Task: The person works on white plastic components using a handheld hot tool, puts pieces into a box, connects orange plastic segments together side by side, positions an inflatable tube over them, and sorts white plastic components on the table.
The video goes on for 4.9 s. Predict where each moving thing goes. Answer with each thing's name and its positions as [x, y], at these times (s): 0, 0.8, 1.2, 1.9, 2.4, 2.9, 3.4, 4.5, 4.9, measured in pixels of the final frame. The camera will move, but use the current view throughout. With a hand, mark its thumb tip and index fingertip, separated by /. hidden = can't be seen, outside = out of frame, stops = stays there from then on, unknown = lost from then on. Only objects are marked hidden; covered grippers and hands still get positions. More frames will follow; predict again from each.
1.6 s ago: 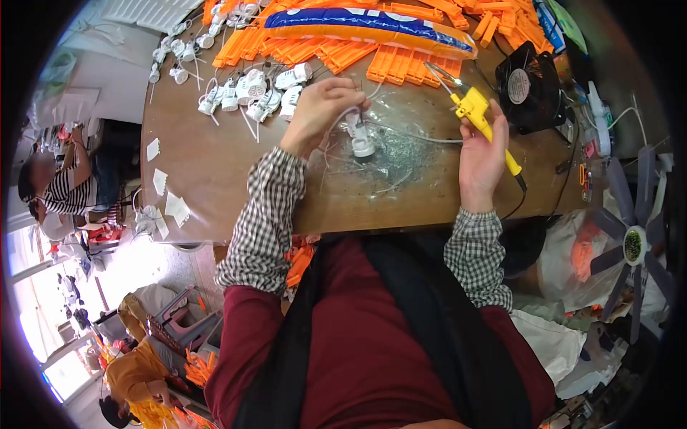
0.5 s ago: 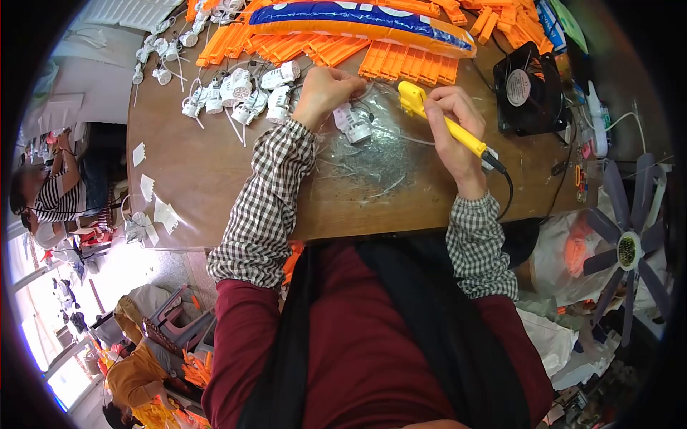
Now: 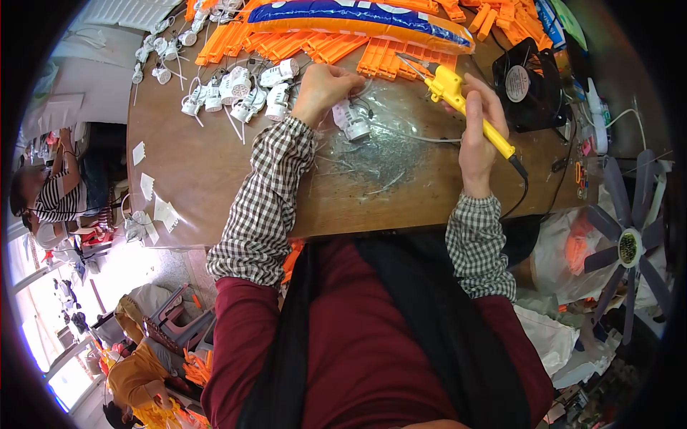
yellow soldering iron: [451, 89] [411, 81] [409, 82] [417, 79] [414, 80] [453, 66] [457, 66] [539, 108] [551, 120]
white plastic motor component with tube: [352, 121] [352, 122] [351, 123] [351, 123] [350, 123] [350, 123] [350, 123] [300, 101] [300, 101]
left hand: [361, 78]/[356, 87] [351, 76]/[350, 85] [352, 77]/[348, 86] [350, 77]/[349, 84] [350, 77]/[348, 85] [350, 77]/[347, 86] [352, 76]/[350, 82] [437, 126]/[432, 103] [405, 134]/[407, 129]
right hand: [475, 94]/[466, 77] [423, 78]/[427, 86] [423, 77]/[424, 85] [435, 76]/[429, 77] [427, 79]/[423, 81] [480, 71]/[474, 52] [490, 73]/[482, 53] [570, 136]/[564, 111] [579, 149]/[571, 121]

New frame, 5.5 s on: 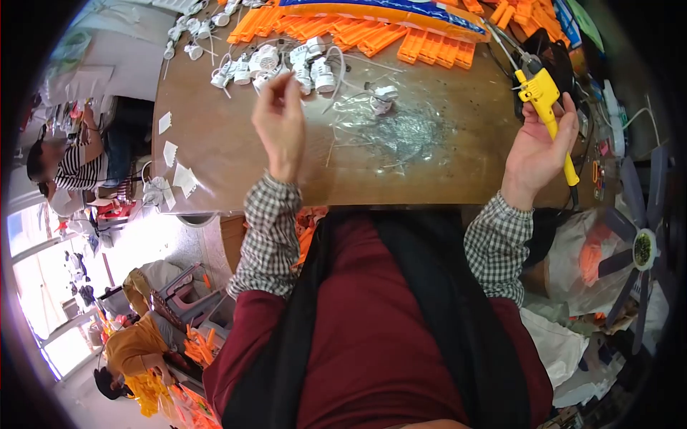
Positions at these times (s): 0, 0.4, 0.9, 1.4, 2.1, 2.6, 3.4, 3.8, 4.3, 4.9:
yellow soldering iron: [541, 93] [505, 76] [492, 77] [400, 61] [400, 60] [398, 60] [400, 61] [404, 59] [406, 59] [480, 66]
white plastic motor component with tube: [383, 100] [383, 100] [378, 102] [375, 103] [365, 104] [366, 104] [366, 104] [372, 100] [374, 103] [378, 120]
left hand: [296, 81]/[294, 74] [344, 40]/[336, 37] [380, 83]/[380, 86] [353, 79]/[355, 71] [337, 84]/[352, 76] [338, 100]/[360, 87] [347, 102]/[358, 93] [361, 115]/[376, 104] [368, 103]/[372, 96] [397, 92]/[397, 92]
right hand: [573, 118]/[562, 90] [542, 95]/[527, 69] [531, 97]/[516, 70] [441, 67]/[418, 50] [440, 66]/[416, 52] [441, 64]/[416, 48] [444, 64]/[417, 50] [449, 65]/[419, 51] [448, 63]/[421, 51] [520, 87]/[498, 61]

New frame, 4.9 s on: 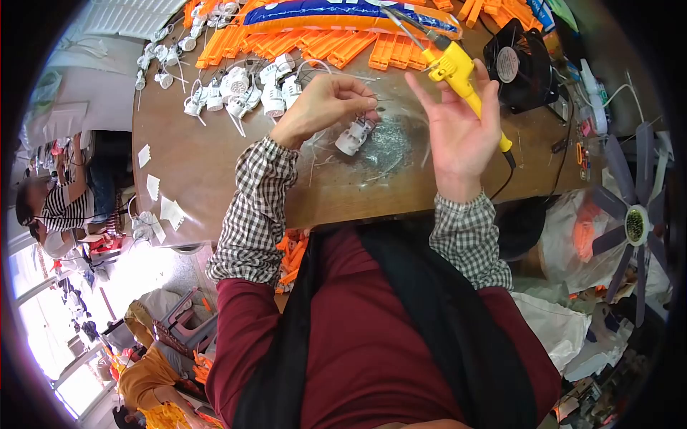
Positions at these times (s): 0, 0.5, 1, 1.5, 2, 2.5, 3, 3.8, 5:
yellow soldering iron: [454, 70] [455, 78] [429, 92] [420, 94] [449, 85] [423, 81] [419, 80] hidden [418, 77]
white plastic motor component with tube: [355, 135] [351, 109] stops
left hand: [371, 104]/[371, 104] [369, 69]/[366, 78] [373, 75]/[369, 83] [372, 77]/[364, 85] [372, 77]/[364, 84] [369, 72]/[366, 76] stops
right hand: [498, 87]/[473, 62] [484, 84]/[466, 69] [440, 97]/[445, 103] [427, 104]/[434, 106] [466, 97]/[463, 86] [441, 84]/[436, 84] [433, 82]/[437, 90] unknown

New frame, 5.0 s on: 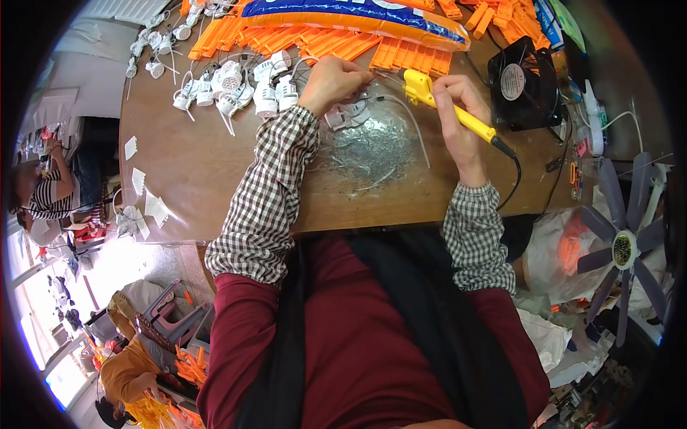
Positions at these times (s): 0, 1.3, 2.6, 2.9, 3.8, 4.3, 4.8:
yellow soldering iron: [422, 89] [466, 78] [463, 53] [465, 59] [455, 86] [455, 89] [460, 112]
white plastic motor component with tube: [348, 116] hidden [316, 93] stops
white plastic motor component with tube: hidden hidden [143, 73] [143, 73] [146, 119] [150, 143] [151, 160]
white plastic motor component with tube: hidden hidden [150, 50] [150, 50] [148, 90] [148, 109] [176, 163]
left hand: [366, 76]/[364, 81] [368, 96]/[357, 80] [419, 101]/[428, 76] [207, 61]/[204, 52] [181, 34]/[167, 39] [136, 124]/[138, 124] [141, 141]/[155, 127]
right hand: [437, 89]/[440, 100] [497, 88]/[491, 69] [498, 66]/[481, 47] [501, 69]/[483, 49] [487, 90]/[472, 77] [486, 94]/[470, 78] [498, 121]/[484, 104]

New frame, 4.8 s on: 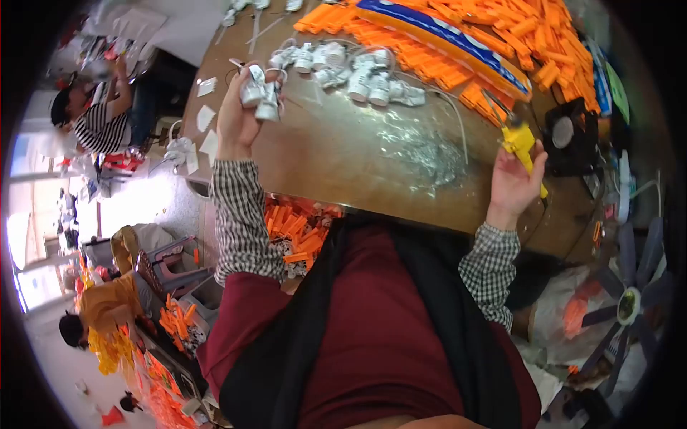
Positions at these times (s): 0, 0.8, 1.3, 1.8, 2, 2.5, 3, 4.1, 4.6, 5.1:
yellow soldering iron: [520, 143] [513, 153] [526, 149] [522, 153] [520, 155] [523, 157] [530, 152] [507, 136] [514, 133] [529, 136]
white plastic motor component with tube: [252, 88] [442, 158] [428, 148] [430, 151] [430, 149] [428, 146] [425, 141] [441, 134] stops
white plastic motor component with tube: [269, 103] [536, 166] stops
left hand: [242, 72]/[259, 66] [435, 177]/[435, 148] [420, 159]/[419, 130] [423, 168]/[431, 156] [422, 154]/[422, 151] [414, 151]/[413, 140] [434, 122]/[432, 118] [457, 103]/[452, 108] stops
right hand: [547, 158]/[539, 141] [538, 173]/[531, 155] [548, 172]/[539, 153] [546, 173]/[537, 154] [545, 173]/[537, 157] [545, 174]/[539, 158] [552, 170]/[547, 153] [518, 142]/[515, 149] [526, 142]/[522, 138] [549, 148]/[543, 133]

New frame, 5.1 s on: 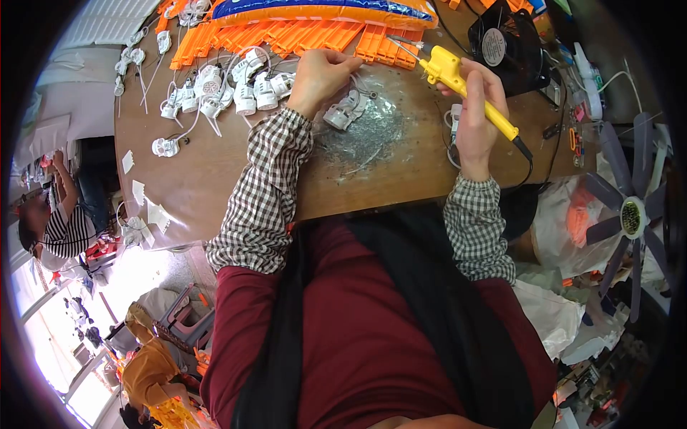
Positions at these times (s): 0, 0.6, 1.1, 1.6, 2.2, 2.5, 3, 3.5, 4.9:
yellow soldering iron: [445, 70] [409, 64] [407, 66] [407, 66] [428, 56] [457, 53] [407, 68] [422, 58] [505, 54]
white plastic motor component with tube: [346, 110] [347, 112] [347, 111] [347, 111] [347, 111] [346, 112] [346, 111] [346, 111] [295, 93]
left hand: [356, 65]/[351, 70] [352, 67]/[350, 73] [349, 68]/[351, 74] [350, 69]/[350, 75] [351, 69]/[350, 76] [350, 69]/[350, 75] [349, 67]/[350, 74] [348, 68]/[350, 74] [357, 56]/[354, 48]
right hand: [477, 76]/[463, 59] [429, 60]/[422, 64] [426, 62]/[420, 68] [426, 63]/[421, 71] [455, 53]/[442, 45] [494, 60]/[478, 45] [426, 62]/[417, 56] [447, 55]/[438, 42] [549, 77]/[529, 50]

